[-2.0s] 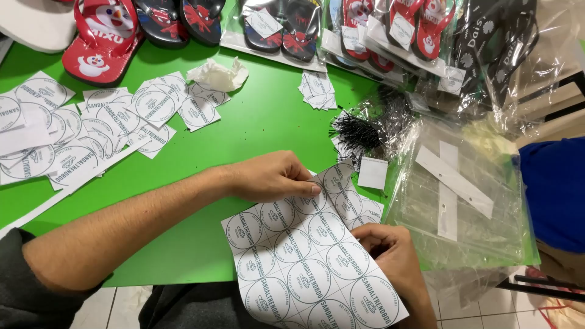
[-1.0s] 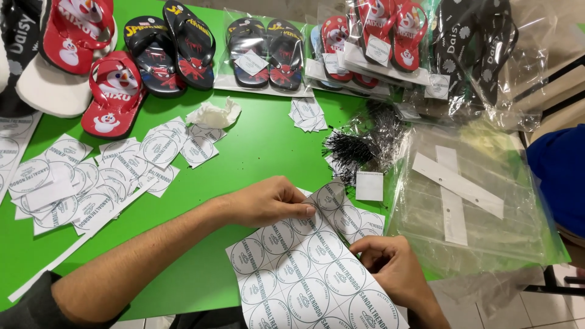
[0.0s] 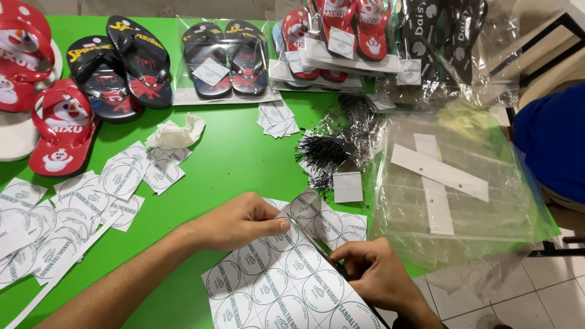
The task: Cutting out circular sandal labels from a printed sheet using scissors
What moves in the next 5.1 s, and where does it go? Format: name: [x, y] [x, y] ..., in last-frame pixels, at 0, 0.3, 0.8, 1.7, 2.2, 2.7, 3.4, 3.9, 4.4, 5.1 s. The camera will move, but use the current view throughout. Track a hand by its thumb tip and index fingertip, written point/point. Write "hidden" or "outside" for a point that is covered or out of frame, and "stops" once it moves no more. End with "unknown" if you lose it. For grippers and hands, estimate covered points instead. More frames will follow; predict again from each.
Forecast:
printed sheet of round labels: [282, 289] [282, 288] [284, 291] [283, 299] [277, 295] [271, 298] [270, 298] [269, 300] [269, 300] [278, 300]
left hand: [291, 226]/[251, 227] [293, 227]/[252, 228] [294, 229]/[255, 230] [294, 232]/[258, 236] [291, 234]/[256, 237] [292, 237]/[253, 235] [289, 238]/[258, 246] [291, 236]/[258, 247] stops
right hand: [322, 284]/[327, 270] [327, 285]/[330, 267] [328, 285]/[329, 267] [327, 286]/[328, 268] [331, 296]/[331, 270] [329, 296]/[330, 272] [329, 301]/[334, 269] [329, 300]/[333, 270] [332, 305]/[333, 271] [322, 296]/[326, 269]

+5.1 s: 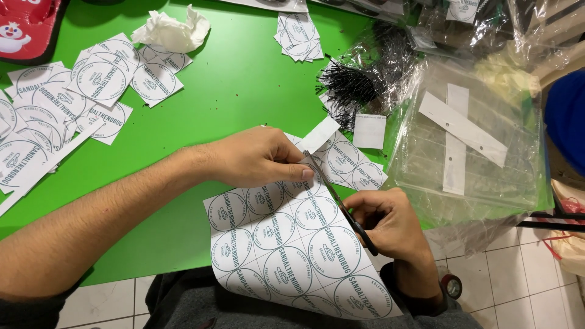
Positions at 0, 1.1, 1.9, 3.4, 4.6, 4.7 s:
printed sheet of round labels: [288, 239] [292, 237] [292, 223] [325, 138] [266, 58] [259, 61]
black-handled scissors: [347, 212] [347, 203] [378, 192] [406, 172] [355, 207] [356, 207]
left hand: [313, 172]/[273, 178] [311, 169]/[296, 188] [292, 171]/[302, 170] [299, 176]/[317, 150] [273, 105]/[260, 85] [265, 104]/[250, 86]
right hand: [333, 240]/[338, 214] [333, 228]/[338, 208] [385, 235]/[364, 197] [372, 181]/[388, 165] [341, 231]/[349, 210] [341, 232]/[348, 210]

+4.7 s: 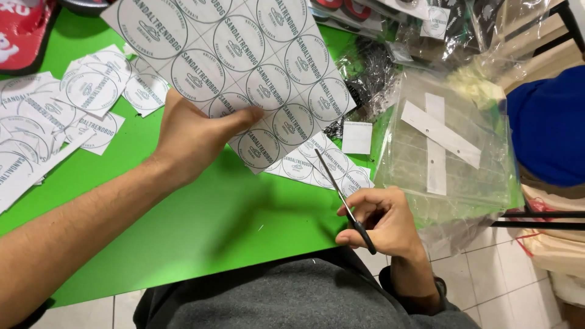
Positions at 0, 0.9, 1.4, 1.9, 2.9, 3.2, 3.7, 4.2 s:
printed sheet of round labels: [254, 69] [259, 87] [252, 82] [258, 90] [269, 97] [267, 89] [275, 105] [271, 90]
black-handled scissors: [348, 208] [344, 207] [346, 209] [351, 225] [355, 218] [361, 213] [368, 200] [362, 211]
left hand: [260, 109]/[245, 93] [262, 124]/[255, 98] [252, 116]/[238, 87] [259, 130]/[251, 98] [252, 136]/[246, 133] [257, 131]/[245, 125] [268, 136]/[259, 119] [267, 127]/[260, 108]
right hand: [335, 234]/[341, 212] [341, 245]/[341, 219] [345, 247]/[340, 219] [363, 266]/[346, 238] [359, 261]/[346, 227] [365, 258]/[351, 223] [360, 224]/[355, 207] [353, 249]/[350, 222]

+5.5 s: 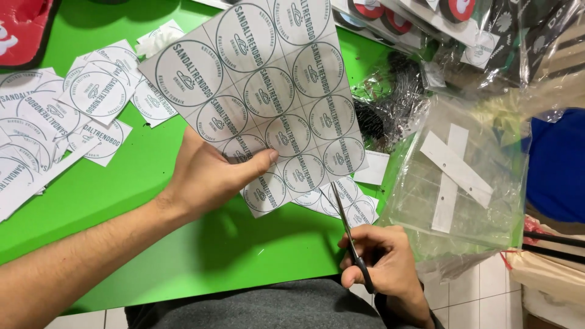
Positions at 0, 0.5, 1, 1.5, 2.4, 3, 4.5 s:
printed sheet of round labels: [277, 113] [284, 114] [290, 121] [288, 122] [293, 141] [296, 153] [297, 153]
black-handled scissors: [351, 243] [352, 239] [359, 245] [350, 247] [353, 262] [351, 256] [354, 256]
left hand: [274, 152]/[270, 125] [279, 150]/[276, 127] [286, 159]/[284, 131] [283, 154]/[280, 140] [286, 180]/[282, 151] [293, 189]/[293, 165] [292, 188]/[286, 159]
right hand: [344, 284]/[342, 247] [338, 272]/[340, 241] [349, 283]/[348, 248] [340, 285]/[339, 248] [344, 307]/[342, 264] [342, 300]/[342, 258] [341, 291]/[342, 255]

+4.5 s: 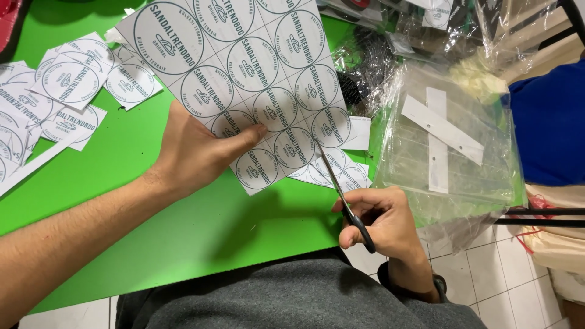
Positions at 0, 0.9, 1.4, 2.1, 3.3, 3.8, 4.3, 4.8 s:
black-handled scissors: [347, 207] [350, 205] [350, 204] [355, 203] stops
left hand: [265, 125]/[255, 97] [265, 126]/[256, 97] [263, 123]/[251, 90] [266, 125]/[255, 100] [266, 127]/[260, 109] [270, 131]/[267, 104] [270, 131]/[264, 105] [274, 135]/[267, 103]
right hand: [339, 242]/[337, 211] [337, 237]/[340, 206] [344, 235]/[339, 203] [349, 230]/[343, 200] [352, 228]/[347, 198] stops

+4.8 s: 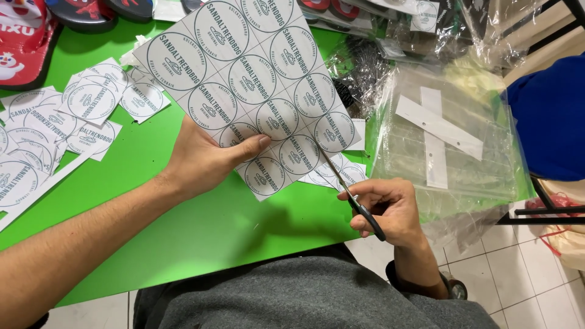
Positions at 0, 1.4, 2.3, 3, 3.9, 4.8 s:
left hand: [269, 140]/[263, 112] [262, 134]/[263, 117] [263, 133]/[263, 120] [263, 134]/[265, 122] [265, 138]/[267, 124] [268, 142]/[271, 125]

